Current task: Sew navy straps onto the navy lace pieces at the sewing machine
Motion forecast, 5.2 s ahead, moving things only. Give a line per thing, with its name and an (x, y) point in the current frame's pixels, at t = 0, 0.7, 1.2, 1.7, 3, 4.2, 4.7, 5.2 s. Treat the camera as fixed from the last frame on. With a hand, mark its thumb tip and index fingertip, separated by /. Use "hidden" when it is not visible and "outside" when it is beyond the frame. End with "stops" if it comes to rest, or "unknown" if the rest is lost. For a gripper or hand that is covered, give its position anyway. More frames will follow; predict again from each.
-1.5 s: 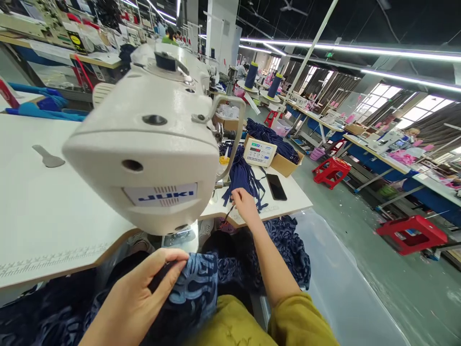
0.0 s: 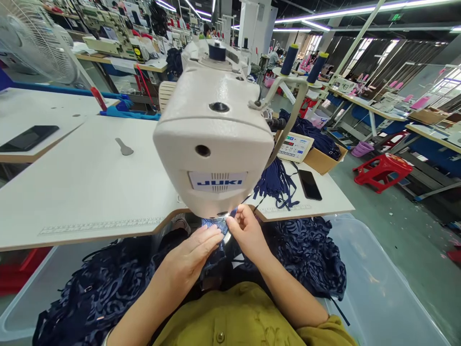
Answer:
navy lace bra piece: (216, 248) (221, 248) (228, 250) (229, 250) (228, 250) (226, 256) (220, 270) (233, 267)
left hand: (209, 252)/(223, 238) (212, 247)/(229, 238) (218, 241)/(225, 228) (220, 238)/(226, 224) (224, 242)/(228, 226) (222, 242)/(227, 227) (223, 251)/(229, 230) (235, 290)/(223, 294)
right hand: (228, 219)/(231, 220) (230, 215)/(230, 213) (223, 206)/(221, 204) (223, 204)/(220, 206) (223, 207)/(211, 199) (232, 237)/(234, 250) (225, 243)/(220, 247) (243, 272)/(246, 258)

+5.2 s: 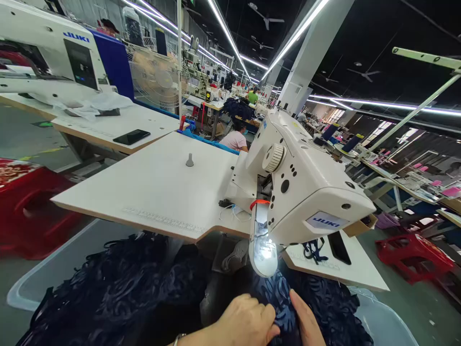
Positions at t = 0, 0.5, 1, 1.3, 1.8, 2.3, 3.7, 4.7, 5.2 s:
navy lace bra piece: (275, 300) (272, 300) (272, 285) (277, 276) (278, 278) (277, 280) (276, 274) (270, 256) (270, 255)
left hand: (279, 326)/(266, 326) (274, 325)/(274, 322) (263, 268)/(276, 259) (273, 272)/(282, 260) (276, 267)/(283, 255) (272, 266)/(280, 255) (248, 270)/(260, 259) (262, 271)/(275, 258) (263, 271)/(273, 256)
right hand: (286, 308)/(284, 296) (274, 291)/(268, 295) (270, 253)/(276, 255) (282, 248)/(281, 249) (280, 245)/(280, 246) (279, 244)/(279, 249) (306, 276)/(317, 292) (279, 249)/(274, 249) (281, 246)/(274, 250)

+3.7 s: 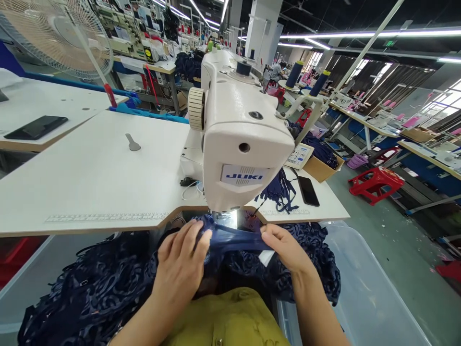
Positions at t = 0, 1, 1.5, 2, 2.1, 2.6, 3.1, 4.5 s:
navy lace bra piece: (230, 242) (224, 227) (223, 226) (223, 224) (224, 224) (221, 223) (223, 224) (247, 257)
left hand: (197, 248)/(211, 233) (212, 245)/(228, 227) stops
right hand: (263, 234)/(274, 245) (236, 217)/(230, 219) (236, 214)/(230, 220) (235, 213)/(232, 222) (235, 212)/(232, 222) (235, 213)/(230, 221) (237, 212)/(231, 218) (316, 211)/(319, 211)

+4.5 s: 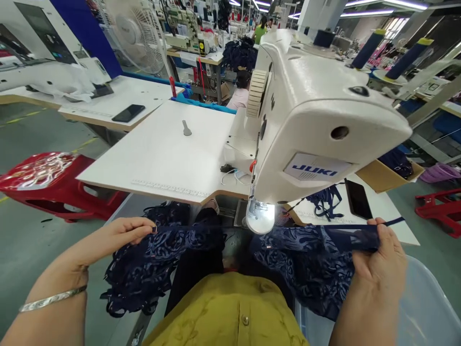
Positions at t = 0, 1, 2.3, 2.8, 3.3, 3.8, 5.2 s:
navy lace bra piece: (277, 252) (254, 256) (257, 260) (260, 261) (262, 259) (252, 257) (236, 241)
navy strap: (375, 225) (257, 232) (258, 234) (263, 237) (267, 236) (255, 240) (283, 246)
right hand: (376, 225)/(380, 226) (266, 242)/(260, 235) (264, 236)/(258, 233) (269, 243)/(260, 229) (277, 237)/(270, 228) (266, 248)/(260, 247) (266, 254)/(270, 255)

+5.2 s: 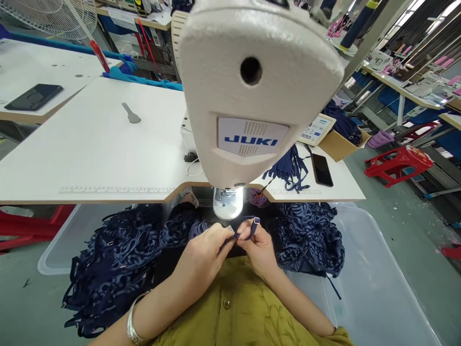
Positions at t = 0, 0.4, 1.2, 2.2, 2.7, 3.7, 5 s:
navy lace bra piece: (202, 235) (202, 231) (233, 217) (233, 209) (226, 202) (230, 210) (181, 246)
navy strap: (252, 229) (251, 231) (248, 195) (238, 191) (236, 193) (231, 195) (254, 232)
left hand: (231, 240)/(234, 241) (231, 240)/(233, 241) (229, 217)/(230, 207) (232, 218)/(236, 203) (235, 213)/(238, 198) (233, 213)/(232, 197) (146, 226)/(140, 217)
right hand: (236, 240)/(239, 240) (237, 239)/(238, 245) (237, 210)/(239, 208) (240, 185)/(239, 185) (237, 180)/(232, 181) (233, 177)/(224, 176) (252, 244)/(257, 248)

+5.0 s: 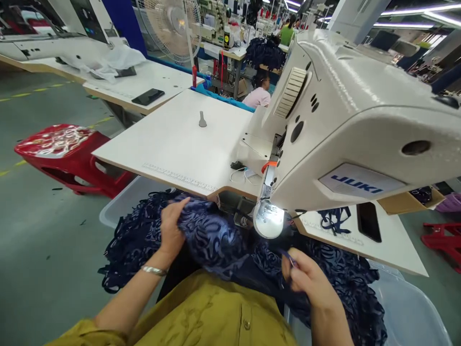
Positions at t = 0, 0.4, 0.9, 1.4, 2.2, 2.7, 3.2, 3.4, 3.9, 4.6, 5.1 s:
navy lace bra piece: (215, 242) (183, 228) (184, 226) hidden hidden hidden hidden hidden hidden hidden hidden
navy lace bra piece: hidden (264, 255) (265, 260) (258, 266) (277, 240) (275, 224) (275, 222) (275, 221) (275, 222) (287, 249) (276, 254)
left hand: (189, 212)/(186, 203) (191, 235)/(189, 230) (235, 219)/(237, 218) (264, 249)/(268, 245) (263, 235)/(277, 225) (267, 234)/(276, 217) (267, 233)/(277, 217) (266, 232)/(275, 218) (266, 232)/(273, 216) (249, 223)/(250, 221) (263, 240)/(282, 230)
right hand: (286, 270)/(287, 277) (261, 246)/(264, 246) (285, 256)/(281, 261) (259, 254)/(256, 247) (288, 222)/(288, 216) (285, 210)/(281, 218) (285, 210)/(282, 219) (285, 211)/(280, 220) (286, 214)/(284, 208) (306, 232)/(298, 235) (280, 215)/(282, 215)

